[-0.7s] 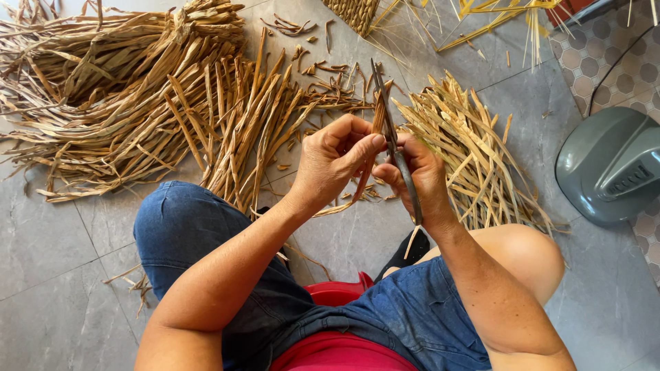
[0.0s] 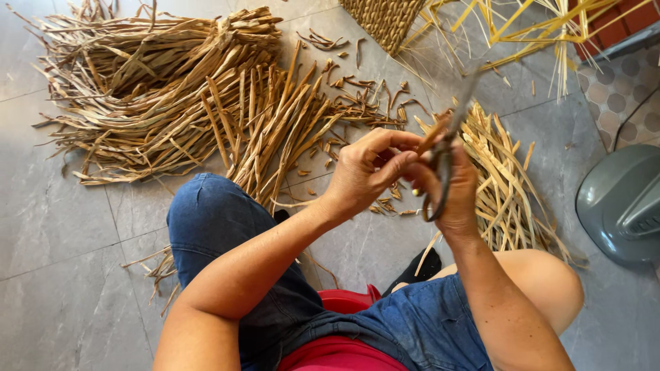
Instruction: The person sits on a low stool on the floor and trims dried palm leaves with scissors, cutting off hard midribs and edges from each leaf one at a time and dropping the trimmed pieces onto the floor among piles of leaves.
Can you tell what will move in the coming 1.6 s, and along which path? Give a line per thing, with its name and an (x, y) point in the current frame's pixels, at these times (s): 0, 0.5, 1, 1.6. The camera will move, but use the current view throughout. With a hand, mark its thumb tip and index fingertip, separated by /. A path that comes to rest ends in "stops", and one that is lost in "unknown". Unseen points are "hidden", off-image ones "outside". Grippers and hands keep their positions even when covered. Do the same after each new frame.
large metal scissors: (445, 149) (575, 141) (485, 158) (454, 137)
long dried palm leaf strip: (412, 160) (425, 144) (370, 146) (360, 186)
left hand: (412, 156)/(414, 145) (364, 120)/(381, 115) (303, 78)/(327, 71) (353, 149)/(361, 157)
right hand: (413, 161)/(427, 145) (535, 132)/(525, 137) (459, 147)/(474, 128) (428, 158)/(460, 122)

